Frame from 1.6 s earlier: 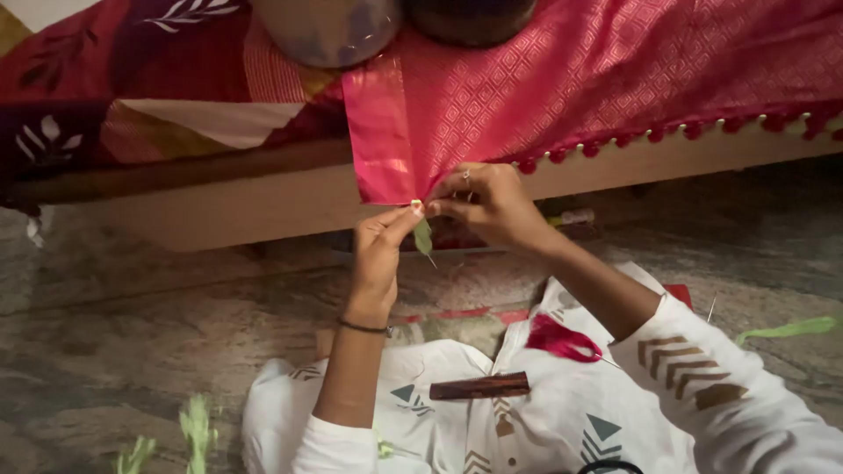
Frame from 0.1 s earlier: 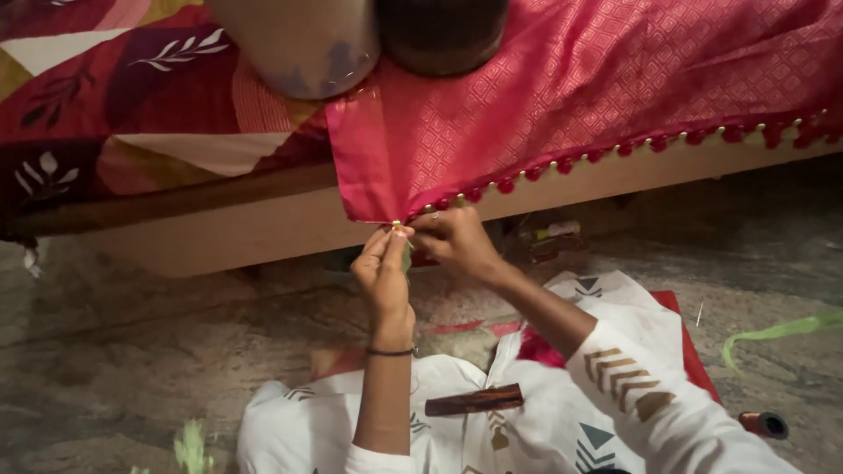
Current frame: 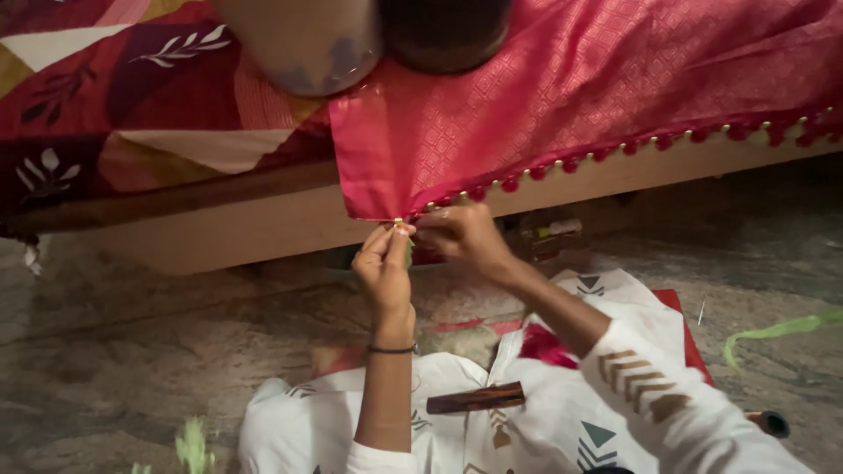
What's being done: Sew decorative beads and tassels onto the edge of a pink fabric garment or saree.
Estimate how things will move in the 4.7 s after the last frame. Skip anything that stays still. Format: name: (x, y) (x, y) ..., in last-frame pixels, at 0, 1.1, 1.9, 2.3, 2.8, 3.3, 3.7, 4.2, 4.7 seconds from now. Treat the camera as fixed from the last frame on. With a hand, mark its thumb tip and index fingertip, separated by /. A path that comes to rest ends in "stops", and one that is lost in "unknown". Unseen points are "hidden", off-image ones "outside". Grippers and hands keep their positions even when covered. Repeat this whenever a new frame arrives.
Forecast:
pink saree with tasselled edge: (562, 84) (532, 103) (520, 105) (522, 108) (524, 105) (524, 105) (523, 106) (515, 105) (510, 107)
light green thread bundle with needle: (407, 254) hidden hidden hidden (408, 253) (422, 241) (416, 245) (408, 251) (412, 245)
left hand: (402, 231)/(412, 230) (400, 234)/(407, 234) (402, 232)/(401, 225) (408, 231)/(414, 229) (419, 227)/(410, 228) (416, 228)/(416, 230) (413, 231)/(401, 229) (389, 218)/(389, 219) (400, 227)/(394, 224)
right hand: (425, 239)/(418, 225) (415, 235)/(407, 225) (422, 223)/(412, 221) (427, 227)/(417, 219) (420, 240)/(412, 222) (432, 202)/(432, 204) (422, 212)/(417, 218) (420, 226)/(418, 227) (420, 226)/(411, 212)

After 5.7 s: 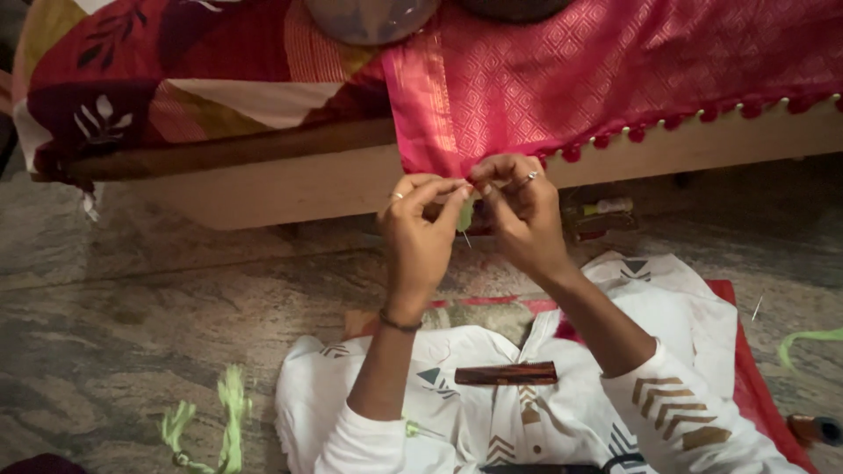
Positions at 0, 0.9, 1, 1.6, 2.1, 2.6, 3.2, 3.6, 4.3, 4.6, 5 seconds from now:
pink saree with tasselled edge: (593, 68) (589, 71) (588, 71) (600, 63) (585, 73) (582, 80) (598, 79) (592, 80) (608, 61) (594, 67) (591, 70)
light green thread bundle with needle: (465, 213) (464, 205) (467, 205) (470, 204) (451, 188) (461, 200) (464, 218) (463, 212) (459, 202) (453, 216) (459, 228)
black-handled scissors: (580, 469) (580, 469) (580, 469) (580, 469) (580, 469) (670, 430) (712, 291) (697, 288) (706, 252) (660, 214) (628, 192)
left hand: (464, 189)/(460, 183) (449, 179)/(447, 181) (440, 175)/(433, 179) (465, 166)/(457, 183) (463, 190)/(441, 165) (447, 183)/(449, 183) (439, 189)/(442, 189) (446, 190)/(449, 191) (444, 178)/(454, 181) (451, 189)/(466, 192) (456, 198)/(474, 199)
right hand: (483, 179)/(481, 176) (482, 189)/(481, 190) (494, 178)/(495, 173) (489, 160)/(489, 163) (565, 389)/(564, 375) (644, 467)/(640, 443) (606, 315)/(611, 326) (586, 312)/(601, 322) (634, 290)/(642, 293) (640, 268)/(644, 231) (627, 238)/(623, 184)

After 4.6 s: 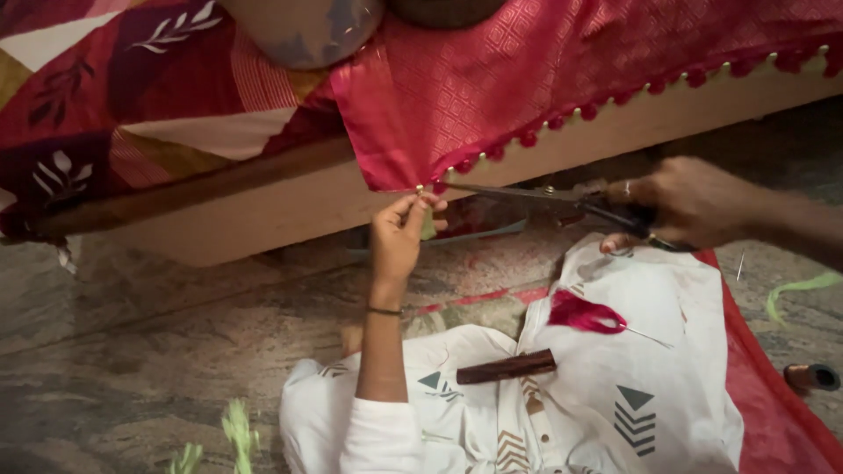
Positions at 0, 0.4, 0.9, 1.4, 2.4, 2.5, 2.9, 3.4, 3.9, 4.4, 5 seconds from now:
pink saree with tasselled edge: (540, 65) (539, 67) (540, 66) (543, 62) (556, 57) (556, 57) (556, 57) (556, 57) (556, 57) (556, 57) (559, 49)
light green thread bundle with needle: (427, 224) (433, 234) (433, 229) (435, 228) (432, 256) (437, 251) (477, 253) (480, 259) (578, 345) (591, 365) (578, 354)
black-handled scissors: (580, 203) (548, 185) (531, 189) (537, 190) (616, 408) (598, 450) (620, 432) stops
left hand: (421, 198)/(437, 199) (428, 206)/(445, 204) (428, 205)/(443, 204) (429, 205)/(444, 211) (413, 239)/(422, 234) (416, 237)/(422, 232) (450, 237)/(455, 234) (457, 241)/(461, 238) (414, 219)/(415, 225) (402, 201)/(402, 195) (419, 176)/(431, 184)
right hand: (612, 251)/(613, 214) (594, 224)/(586, 172) (583, 229)/(593, 182) (581, 229)/(572, 177) (641, 456)/(641, 412) outside/(642, 453) (509, 297)/(510, 268) (497, 297)/(494, 278) (602, 376)/(616, 381) (625, 337)/(627, 325) (700, 48)/(664, 52)

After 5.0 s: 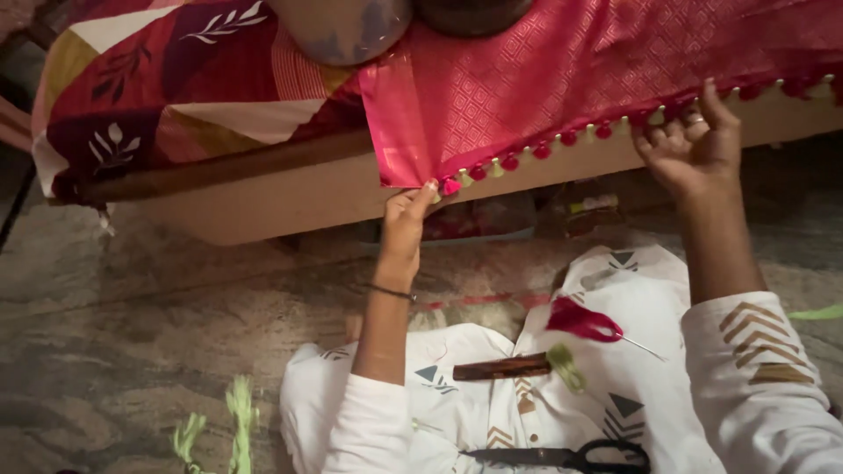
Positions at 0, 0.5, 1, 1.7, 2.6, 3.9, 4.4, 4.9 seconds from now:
pink saree with tasselled edge: (573, 72) (581, 70) (577, 77) (573, 72) (572, 75) (558, 80) stops
magenta thread bundle with needle: (584, 321) (584, 321) (584, 321) (589, 318) hidden (427, 243) (437, 252) (430, 247)
left hand: (429, 185)/(440, 194) (436, 189)/(444, 183) (429, 189)/(430, 189) (408, 188)/(425, 182) (414, 187)/(410, 174) (413, 191)/(411, 181) stops
right hand: (712, 81)/(677, 81) (757, 81)/(760, 117) (731, 119)/(723, 123) (661, 358)/(638, 363) (534, 285)/(529, 276) (430, 204)/(427, 204) (444, 213)/(441, 206) (429, 210)/(423, 202)

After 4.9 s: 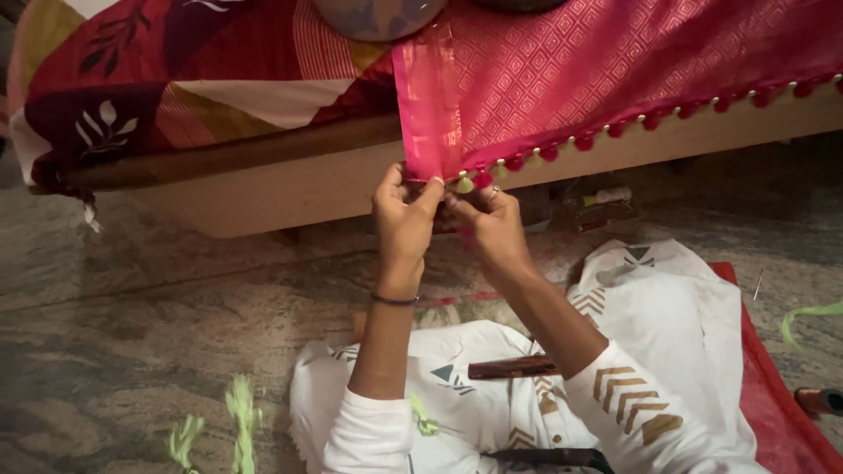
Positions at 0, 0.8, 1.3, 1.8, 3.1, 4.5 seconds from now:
pink saree with tasselled edge: (593, 66) (595, 68) (596, 66) (601, 62) (604, 68) (623, 67)
left hand: (438, 176)/(433, 168) (436, 177)/(431, 168) (433, 178)/(425, 166) (427, 177)/(432, 178) (432, 181)/(432, 182) (450, 174)/(461, 189)
right hand: (450, 196)/(444, 188) (456, 195)/(451, 184) (454, 197)/(448, 186) (453, 207)/(447, 198) (458, 193)/(480, 158) (467, 193)/(457, 184)

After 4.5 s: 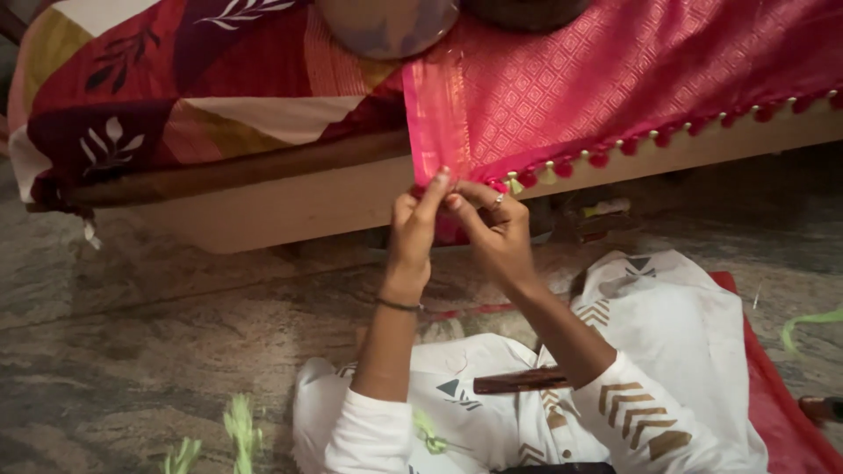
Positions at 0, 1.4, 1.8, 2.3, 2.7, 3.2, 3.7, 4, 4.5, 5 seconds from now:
pink saree with tasselled edge: (606, 74) (632, 74) (644, 71) (609, 77) (595, 76) (586, 77) (585, 74) (586, 80) (578, 76) (586, 75)
magenta thread bundle with needle: (448, 228) (471, 170) (472, 146) (468, 234) (461, 208) (459, 217) (457, 224) (462, 213) (463, 215) (480, 225)
left hand: (442, 180)/(453, 194) (448, 198)/(463, 188) (462, 198)/(465, 178) (456, 198)/(443, 204) (452, 202)/(440, 216) (450, 202)/(441, 212) (459, 190)/(470, 199) (462, 186)/(474, 191) (461, 182)/(475, 189) (461, 196)/(466, 191)
right hand: (459, 197)/(448, 189) (504, 94)/(499, 95) (503, 45)/(504, 46) (507, 322)/(483, 317) (483, 229)/(476, 231) (458, 188)/(454, 189) (465, 207)/(459, 206) (480, 248)/(479, 229) (463, 275)/(470, 230) (500, 277)/(488, 286)

